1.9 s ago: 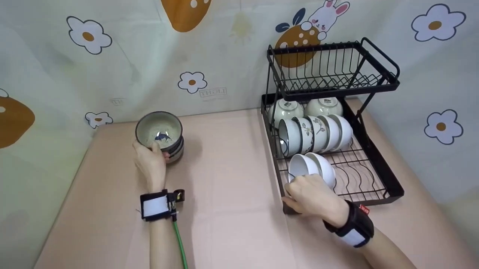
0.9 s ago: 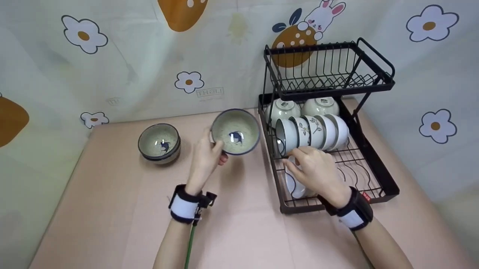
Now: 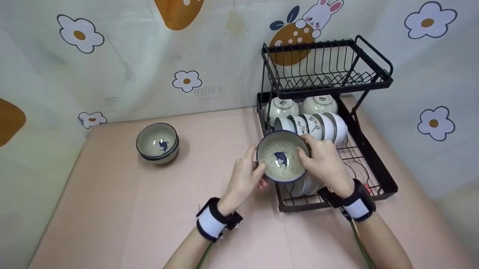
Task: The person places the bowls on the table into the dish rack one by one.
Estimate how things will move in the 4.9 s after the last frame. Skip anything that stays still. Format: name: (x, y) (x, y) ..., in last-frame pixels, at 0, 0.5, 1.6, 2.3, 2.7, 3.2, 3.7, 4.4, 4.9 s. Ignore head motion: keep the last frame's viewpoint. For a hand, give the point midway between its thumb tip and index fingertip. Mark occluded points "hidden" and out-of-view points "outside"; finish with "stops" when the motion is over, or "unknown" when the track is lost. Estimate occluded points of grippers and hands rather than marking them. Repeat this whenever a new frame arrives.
green speckled bowl with blue fish: (283, 157) (289, 155) (344, 143) (330, 161) (324, 163) (323, 166) hidden hidden (332, 166)
left hand: (261, 157) (268, 153) (275, 177) (274, 177) (274, 177) (275, 176) (275, 176) (258, 158) (207, 139)
right hand: (296, 147) (304, 142) (360, 129) (342, 154) (334, 154) (329, 160) (322, 158) (308, 156) (285, 179)

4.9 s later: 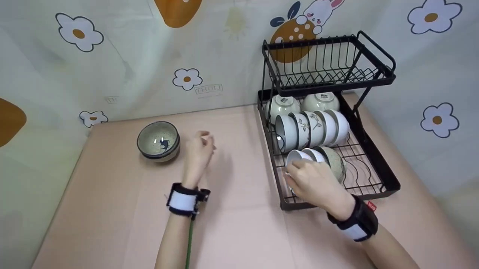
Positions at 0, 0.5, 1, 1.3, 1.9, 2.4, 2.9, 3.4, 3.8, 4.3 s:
green speckled bowl with blue fish: (158, 140) (158, 140) (158, 140) (157, 138) (157, 140) (161, 130) (207, 127) (256, 144) (282, 154) (292, 153)
left hand: (208, 137) (155, 140) (143, 152) (149, 155) (146, 153) (148, 143) (188, 134) (234, 143) (260, 152) (270, 153)
right hand: (286, 177) (277, 192) (276, 194) (276, 194) (275, 194) (276, 187) (280, 176) (288, 152) (296, 149) (307, 142)

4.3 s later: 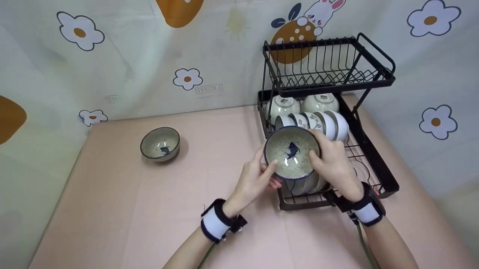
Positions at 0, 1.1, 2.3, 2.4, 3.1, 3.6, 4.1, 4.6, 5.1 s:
green speckled bowl with blue fish: (292, 153) (359, 127) (347, 154) (345, 156) (339, 160) (339, 163) (341, 167) stops
left hand: (270, 153) (276, 174) (275, 174) (275, 174) (276, 174) (275, 174) (275, 174) (273, 169) (260, 157)
right hand: (307, 143) (380, 119) (354, 142) (353, 144) (344, 146) (339, 153) (332, 152) (326, 149) (309, 153)

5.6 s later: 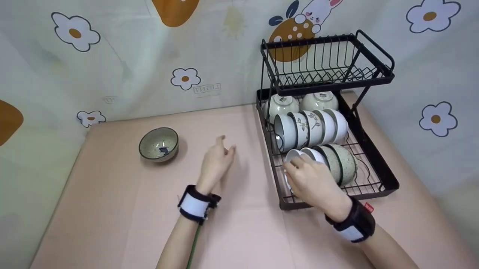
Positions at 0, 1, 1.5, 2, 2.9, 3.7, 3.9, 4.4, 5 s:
green speckled bowl with blue fish: (159, 145) (159, 145) (159, 144) (171, 137) (239, 148) (278, 167) (281, 168) (289, 165) (335, 131)
left hand: (226, 143) (146, 158) (150, 158) (155, 150) (219, 152) (256, 165) (258, 167) (267, 164) (276, 173)
right hand: (284, 171) (277, 187) (278, 188) (277, 185) (284, 161) (293, 162) (297, 162) (305, 153) (358, 123)

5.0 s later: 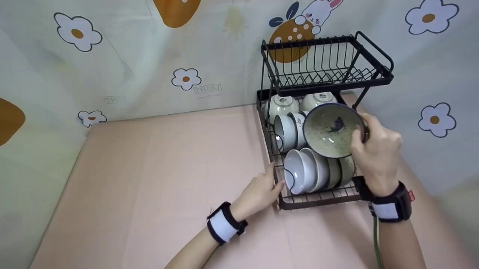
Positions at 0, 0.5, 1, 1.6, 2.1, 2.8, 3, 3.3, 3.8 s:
green speckled bowl with blue fish: (335, 131) (370, 124) (376, 136) (370, 148) (364, 150) (356, 160) (351, 161) stops
right hand: (357, 123) (395, 118) (399, 125) (393, 145) (380, 147) (364, 150) (359, 151) (358, 153) (352, 150)

